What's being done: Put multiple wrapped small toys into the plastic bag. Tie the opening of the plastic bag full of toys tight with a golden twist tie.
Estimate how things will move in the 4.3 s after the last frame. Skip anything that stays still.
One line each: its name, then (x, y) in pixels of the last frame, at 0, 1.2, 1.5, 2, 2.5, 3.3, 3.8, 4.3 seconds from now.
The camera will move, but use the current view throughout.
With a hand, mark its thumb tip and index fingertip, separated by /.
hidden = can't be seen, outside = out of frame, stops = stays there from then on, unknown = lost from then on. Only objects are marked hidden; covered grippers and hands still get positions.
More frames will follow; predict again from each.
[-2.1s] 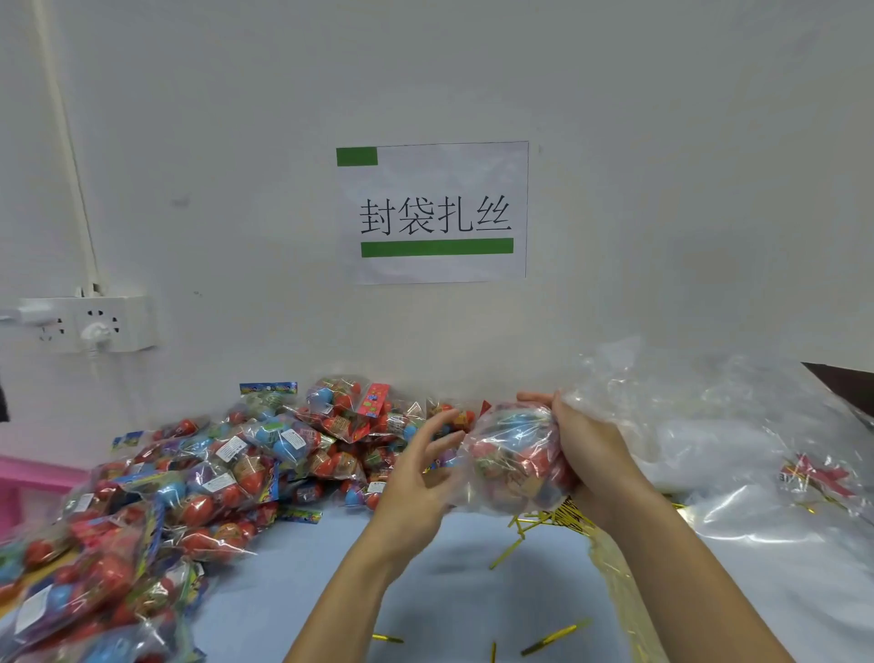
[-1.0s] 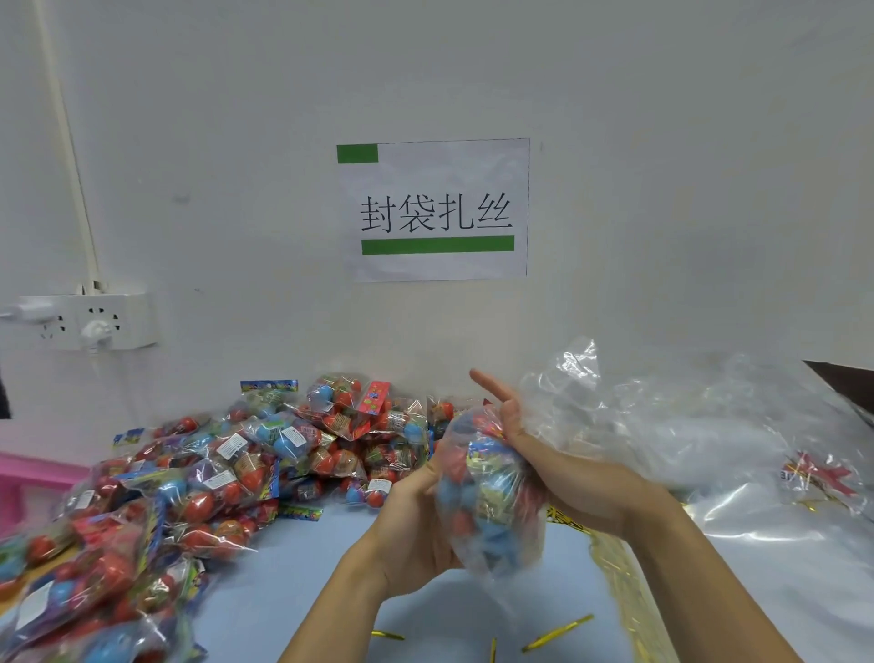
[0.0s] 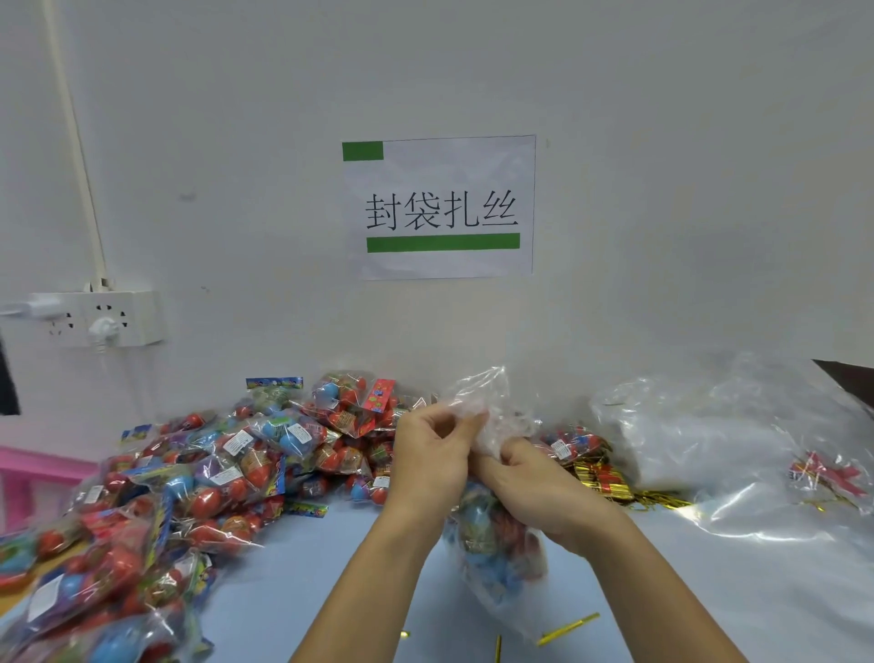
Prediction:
clear plastic bag filled with toys: (494, 526) (582, 470) (569, 479) (566, 483) (559, 493) (511, 513) (489, 520) (496, 515)
golden twist tie: (512, 549) (512, 549) (512, 549) (524, 548) (464, 466) hidden hidden hidden
left hand: (481, 407)/(490, 428) (483, 496)/(490, 497) (493, 545)/(514, 534) (521, 547)/(513, 545) (458, 463)/(463, 472) (485, 441)/(502, 447) (474, 441)/(488, 448) (480, 452)/(501, 465)
right hand: (457, 445)/(467, 495) (590, 407)/(565, 412) (576, 410)/(554, 422) (571, 417)/(549, 428) (558, 424)/(540, 430) (491, 443)/(469, 451) (480, 450)/(451, 453) (479, 439)/(474, 435)

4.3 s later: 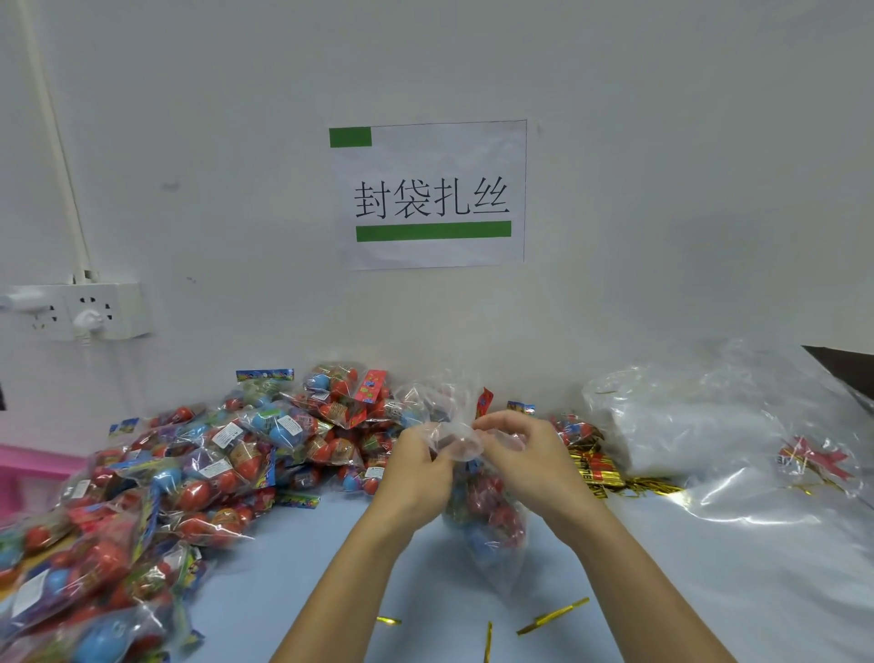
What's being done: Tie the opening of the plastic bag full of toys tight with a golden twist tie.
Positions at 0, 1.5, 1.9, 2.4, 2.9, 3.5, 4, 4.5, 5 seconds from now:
clear plastic bag filled with toys: (486, 503) (502, 515) (509, 517) (514, 521) (509, 516) (510, 518) (505, 516) stops
left hand: (471, 441)/(491, 453) (478, 456)/(489, 457) (482, 476)/(490, 463) (484, 472)/(491, 463) (475, 463)/(492, 455) (479, 456)/(478, 461) (479, 450)/(477, 466) (468, 460)/(469, 482) (470, 459)/(482, 453)
right hand: (470, 428)/(465, 425) (477, 457)/(473, 456) (488, 449)/(478, 450) (493, 444)/(484, 462) (484, 449)/(480, 468) (482, 454)/(476, 472) (486, 449)/(477, 466) (482, 451)/(478, 465) (492, 449)/(486, 461)

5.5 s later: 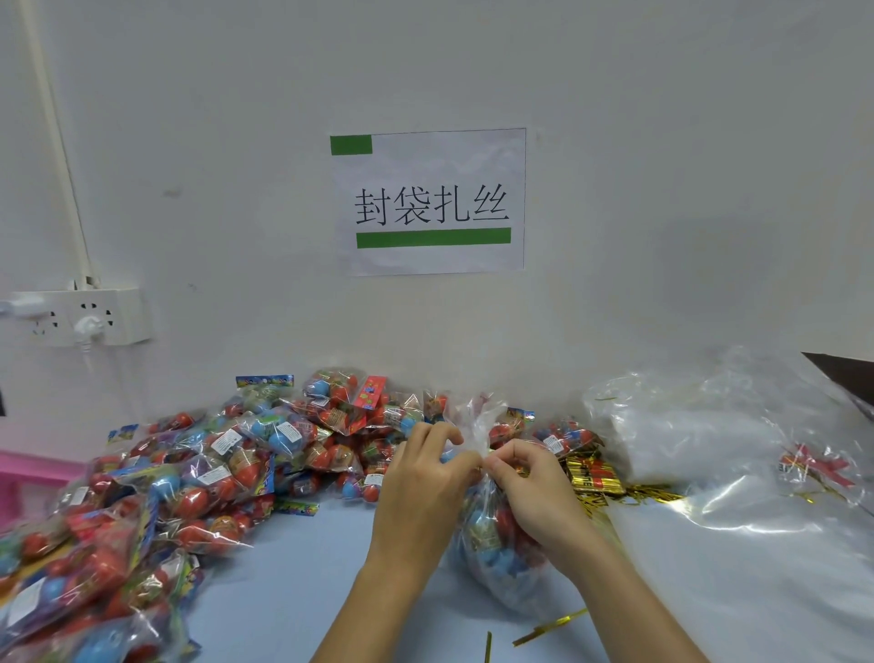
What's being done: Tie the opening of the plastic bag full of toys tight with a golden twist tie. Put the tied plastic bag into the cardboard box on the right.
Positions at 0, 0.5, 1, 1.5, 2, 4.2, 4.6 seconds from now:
clear plastic bag filled with toys: (500, 530) (498, 527) (503, 507) (505, 501) (508, 489) outside hidden
golden twist tie: (482, 463) hidden hidden hidden (506, 429) hidden hidden
left hand: (470, 481)/(469, 474) (473, 466)/(464, 470) (480, 435)/(481, 444) (495, 433)/(494, 439) (458, 424)/(455, 430) unknown
right hand: (485, 453)/(476, 468) (485, 449)/(474, 462) (491, 430)/(481, 445) (497, 425)/(487, 439) (515, 419)/(503, 431) outside (873, 353)/outside

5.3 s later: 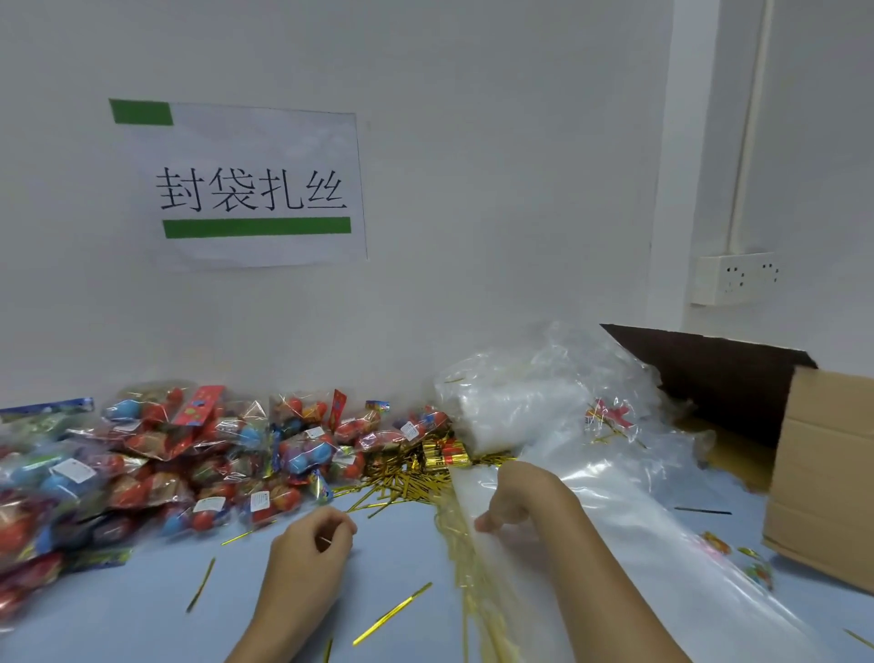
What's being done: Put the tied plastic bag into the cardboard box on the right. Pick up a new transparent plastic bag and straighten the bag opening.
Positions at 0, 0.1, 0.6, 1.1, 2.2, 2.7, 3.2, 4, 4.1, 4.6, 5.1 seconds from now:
empty transparent plastic bag: (615, 567) (612, 568) (499, 541) (390, 550) (350, 534) (357, 495) (336, 499) (296, 445) (300, 461) (312, 453) (313, 467)
left hand: (342, 526)/(357, 536) (342, 526)/(358, 537) (329, 497)/(347, 505) (316, 469)/(322, 498) (326, 468)/(321, 464) (247, 467)/(253, 461) (321, 451)/(288, 451) (326, 459)/(299, 441) (276, 467)/(274, 467) (302, 456)/(280, 412) (302, 446)/(288, 418)
right hand: (470, 520)/(508, 491) (472, 511)/(502, 486) (454, 449)/(443, 452) (335, 492)/(327, 496) (325, 463)/(323, 464) (408, 418)/(401, 430) (329, 445)/(361, 433) (326, 446)/(341, 425) (366, 453)/(354, 428) (378, 443)/(354, 417) (373, 446)/(368, 423)

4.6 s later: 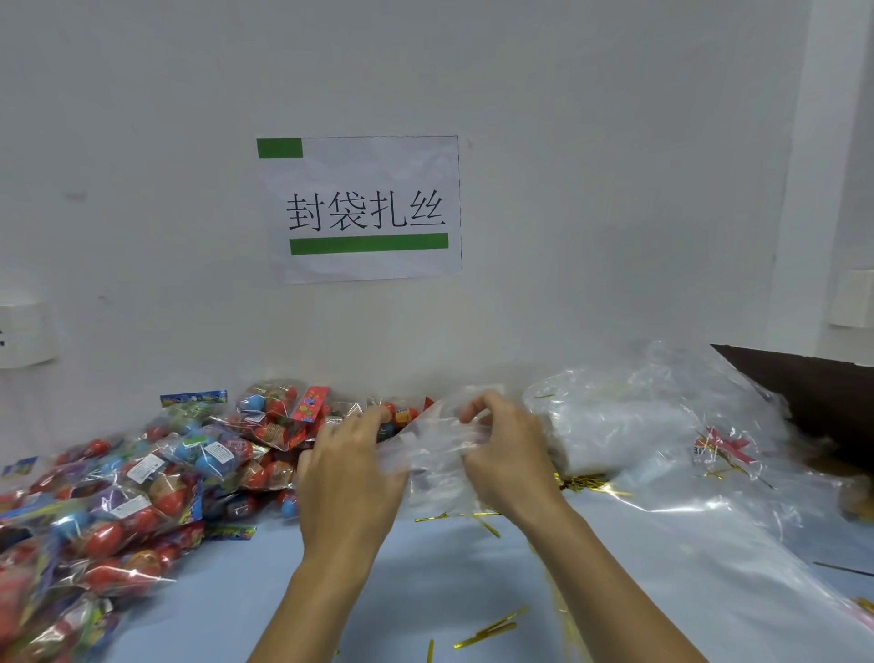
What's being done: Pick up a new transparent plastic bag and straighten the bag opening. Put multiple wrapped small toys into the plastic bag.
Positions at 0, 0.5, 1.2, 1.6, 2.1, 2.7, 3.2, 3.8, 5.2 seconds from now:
empty transparent plastic bag: (437, 458) (439, 470) (434, 480) (429, 481) (428, 494) (435, 509) (446, 490) (494, 450) (501, 450)
left hand: (409, 458)/(391, 416) (411, 450)/(400, 422) (395, 463)/(401, 437) (391, 463)/(376, 454) (354, 496)/(361, 484) (419, 487)/(435, 486) (416, 472)/(402, 457) (287, 397)/(303, 397) (370, 518)/(361, 511)
right hand: (479, 453)/(457, 425) (473, 455)/(470, 433) (433, 464)/(444, 441) (464, 464)/(466, 437) (492, 480)/(480, 454) (448, 460)/(439, 433) (511, 442)/(496, 435) (453, 460)/(442, 424) (384, 535)/(377, 572)

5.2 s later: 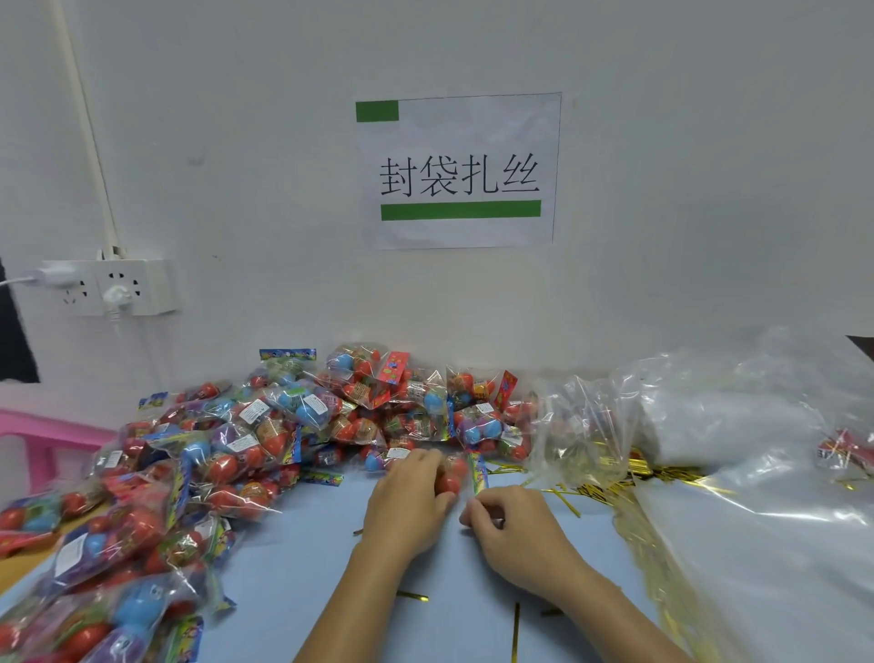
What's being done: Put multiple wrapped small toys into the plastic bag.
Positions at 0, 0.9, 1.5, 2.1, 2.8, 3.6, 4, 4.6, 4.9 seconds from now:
toy packet with blue header: (453, 474) (526, 468) (535, 464) (534, 472) (520, 450) (528, 418) (537, 406) (591, 366) (599, 367)
toy packet with red header: (479, 422) (479, 422) (485, 417) (460, 453) (491, 482) (522, 455) (534, 450) (588, 402) (594, 403)
left hand: (452, 481)/(443, 473) (456, 423)/(475, 423) (475, 424)/(480, 413) (451, 456)/(432, 421) (500, 463)/(467, 451) (507, 410)/(491, 420) (509, 403)/(500, 415) (582, 417)/(566, 484) (635, 505)/(642, 538)
right hand: (468, 498)/(461, 531) (525, 469)/(523, 493) (530, 467)/(532, 486) (521, 474)/(528, 491) (523, 466)/(511, 459) (506, 426)/(510, 415) (520, 425)/(520, 409) (598, 374)/(573, 368) (602, 373)/(576, 370)

